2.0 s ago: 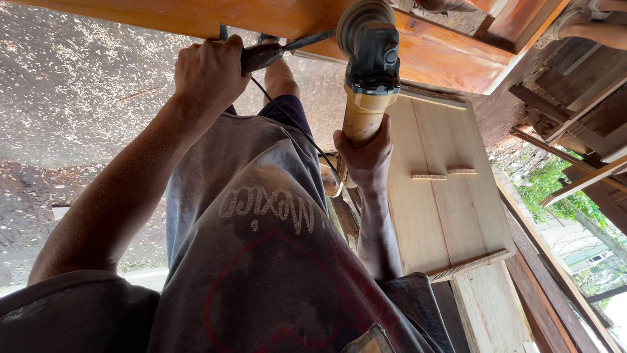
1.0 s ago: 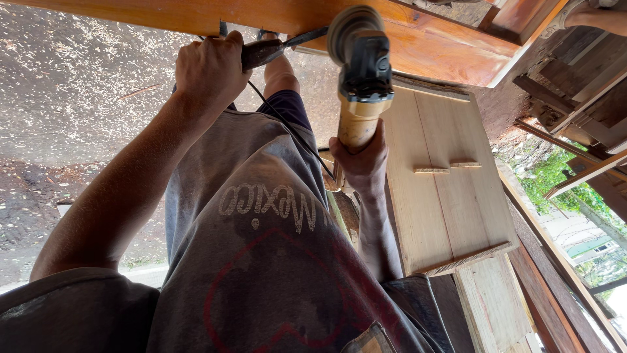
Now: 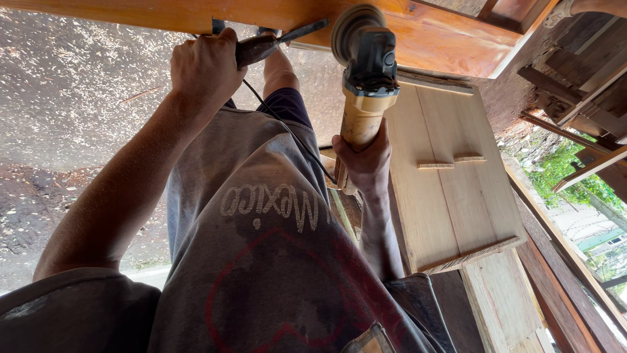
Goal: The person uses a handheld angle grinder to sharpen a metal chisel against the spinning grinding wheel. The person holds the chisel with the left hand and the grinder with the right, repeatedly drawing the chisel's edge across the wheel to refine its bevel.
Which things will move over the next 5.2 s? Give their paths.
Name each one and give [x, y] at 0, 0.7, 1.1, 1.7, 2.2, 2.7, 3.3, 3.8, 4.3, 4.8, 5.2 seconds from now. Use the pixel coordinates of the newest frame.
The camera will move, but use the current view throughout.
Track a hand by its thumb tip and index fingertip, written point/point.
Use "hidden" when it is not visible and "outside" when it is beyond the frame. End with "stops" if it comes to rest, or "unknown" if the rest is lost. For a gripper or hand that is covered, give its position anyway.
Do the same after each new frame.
yellow angle grinder: [368, 95] [406, 108] [426, 137] [391, 151] [344, 143] [335, 141] [331, 136] stops
chisel with dark wooden handle: [256, 49] [268, 69] [291, 35] [329, 20] [334, 20] [331, 20] [336, 23] [337, 22] [326, 15] [324, 13] [331, 17]
left hand: [241, 57]/[225, 50] [264, 85]/[251, 58] [285, 37]/[310, 17] [342, 49]/[350, 48] [345, 52]/[353, 53] [350, 52]/[358, 52] [348, 57]/[353, 56] [353, 59]/[353, 57] [341, 56]/[344, 55] [340, 55]/[341, 54] [341, 53]/[348, 56]
right hand: [336, 136]/[358, 120] [367, 149]/[374, 131] [394, 169]/[392, 141] [377, 174]/[364, 150] [333, 170]/[318, 141] [326, 167]/[311, 136] [323, 164]/[307, 133] stops

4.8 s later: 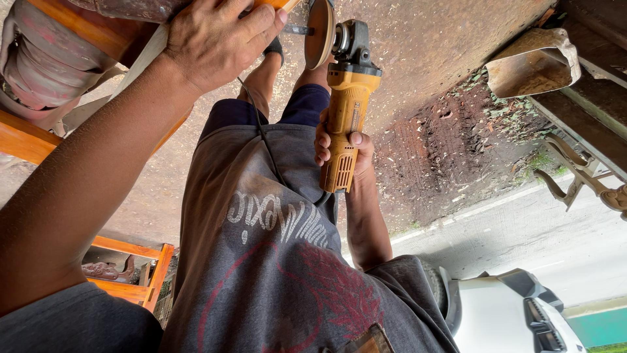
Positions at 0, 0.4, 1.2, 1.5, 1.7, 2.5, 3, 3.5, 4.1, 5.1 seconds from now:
yellow angle grinder: [350, 96] [348, 98] [348, 99] [347, 99] [347, 98] [349, 98] [349, 98] [349, 99] [353, 102] [361, 109]
left hand: [269, 25]/[273, 20] [263, 25]/[274, 17] [268, 23]/[277, 15] [264, 24]/[277, 15] [266, 24]/[277, 14] [261, 31]/[277, 14] [261, 28]/[278, 13] [266, 33]/[279, 15] [266, 32]/[279, 17] [261, 28]/[258, 15]
right hand: [355, 137]/[322, 115] [355, 139]/[322, 117] [355, 137]/[323, 117] [354, 137]/[321, 118] [354, 137]/[322, 118] [356, 137]/[323, 117] [355, 135]/[322, 117] [355, 136]/[322, 117] [356, 138]/[327, 118] [322, 153]/[340, 132]

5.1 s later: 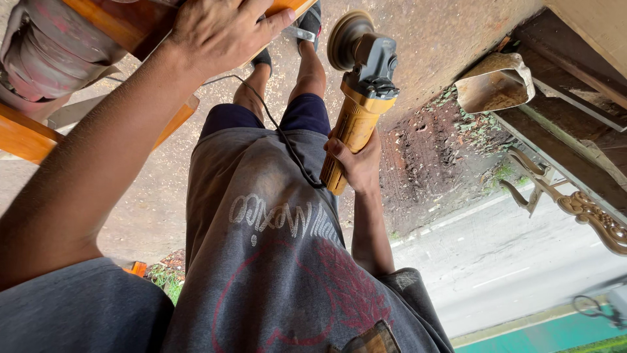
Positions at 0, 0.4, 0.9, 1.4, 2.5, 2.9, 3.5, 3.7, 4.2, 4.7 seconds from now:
yellow angle grinder: [364, 102] [358, 100] [353, 98] [354, 98] [342, 103] [350, 105] [403, 126] [422, 150] [446, 134] [465, 102]
chisel with dark wooden handle: [225, 10] [226, 10] [225, 14] [227, 14] [230, 15] [227, 15] [259, 57] [278, 113] [293, 119] [318, 130]
left hand: [276, 26]/[274, 14] [269, 19]/[279, 9] [279, 17]/[275, 19] [283, 13]/[276, 19] [281, 20]/[277, 22] [276, 23]/[276, 20] [265, 54]/[264, 46] [282, 113]/[288, 111] [305, 121]/[300, 100] [327, 120]/[321, 109]
right hand: [330, 141]/[343, 125] [330, 138]/[331, 127] [325, 135]/[331, 120] [324, 132]/[332, 120] [313, 138]/[332, 117] [319, 138]/[339, 116] [367, 168]/[368, 152] [380, 201]/[380, 172] [399, 204]/[413, 152] [424, 180]/[433, 125]

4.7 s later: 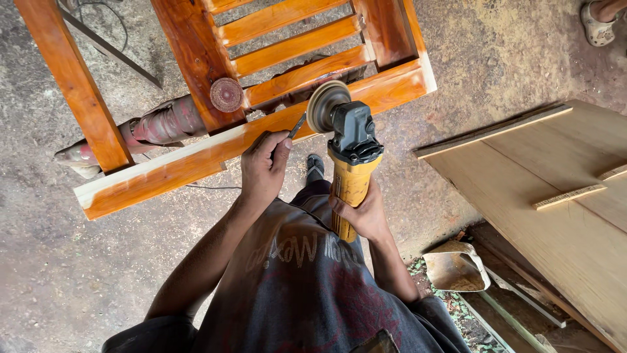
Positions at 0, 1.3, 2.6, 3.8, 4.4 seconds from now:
yellow angle grinder: [354, 164] [355, 146] [317, 157] [309, 161] [304, 163]
chisel with dark wooden handle: [284, 143] [236, 165] [235, 146] [245, 147] [243, 150]
left hand: [289, 140]/[288, 135] [226, 140]/[232, 126] [241, 159]/[225, 127] [252, 158]/[241, 130] [250, 157]/[241, 131]
right hand: [333, 200]/[342, 176] [326, 185]/[333, 168] [295, 203]/[303, 178] [289, 207]/[295, 181] [288, 210]/[296, 181]

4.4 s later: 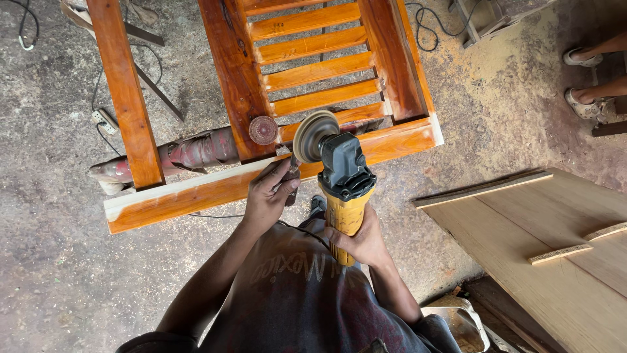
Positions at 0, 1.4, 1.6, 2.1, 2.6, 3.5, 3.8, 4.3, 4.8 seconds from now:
yellow angle grinder: [346, 190] [353, 190] [351, 192] [346, 190] [348, 189] [371, 187] [376, 186] [371, 191] [347, 191]
left hand: [297, 181]/[294, 158] [295, 182]/[291, 161] [294, 181]/[291, 159] [294, 179]/[290, 157] [292, 179]/[289, 157] [293, 184]/[292, 170] [290, 188]/[295, 177] [292, 176]/[287, 151] [294, 178]/[288, 155]
right hand: [328, 231]/[336, 206] [333, 229]/[341, 204] [334, 231]/[339, 208] [331, 228]/[339, 202] [332, 229]/[340, 204] [343, 226]/[347, 207] [347, 223]/[352, 204] [343, 231]/[348, 208] [331, 232]/[335, 209]

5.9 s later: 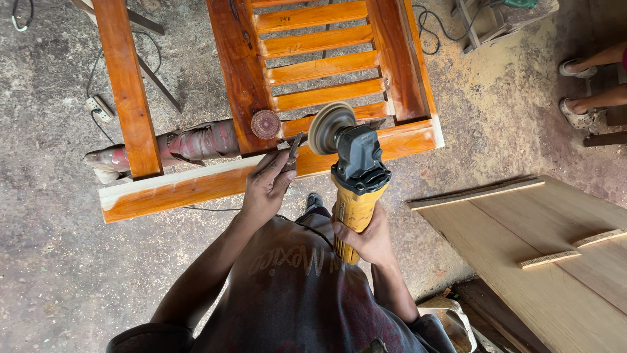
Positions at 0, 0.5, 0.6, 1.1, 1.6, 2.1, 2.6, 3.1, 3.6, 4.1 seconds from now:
yellow angle grinder: [359, 186] [351, 187] [353, 187] [354, 186] [358, 186] [370, 180] [380, 178] [368, 180] [354, 182] [357, 181]
chisel with dark wooden handle: [290, 163] [291, 163] [291, 163] [293, 160] [293, 161] [291, 171] [289, 178] [289, 167] stops
left hand: [294, 172]/[290, 150] [294, 170]/[292, 150] [295, 171]/[291, 151] [297, 171]/[293, 148] [297, 174]/[292, 151] [292, 176]/[294, 162] [289, 183]/[296, 175] [294, 178]/[287, 151] [295, 180]/[291, 155] [297, 184]/[291, 158]
right hand: [335, 226]/[341, 205] [333, 227]/[341, 202] [333, 226]/[341, 203] [332, 227]/[339, 205] [335, 226]/[346, 200] [343, 219]/[350, 200] [349, 217]/[357, 200] [341, 222]/[347, 202] [331, 224]/[339, 199] [333, 224]/[341, 198]

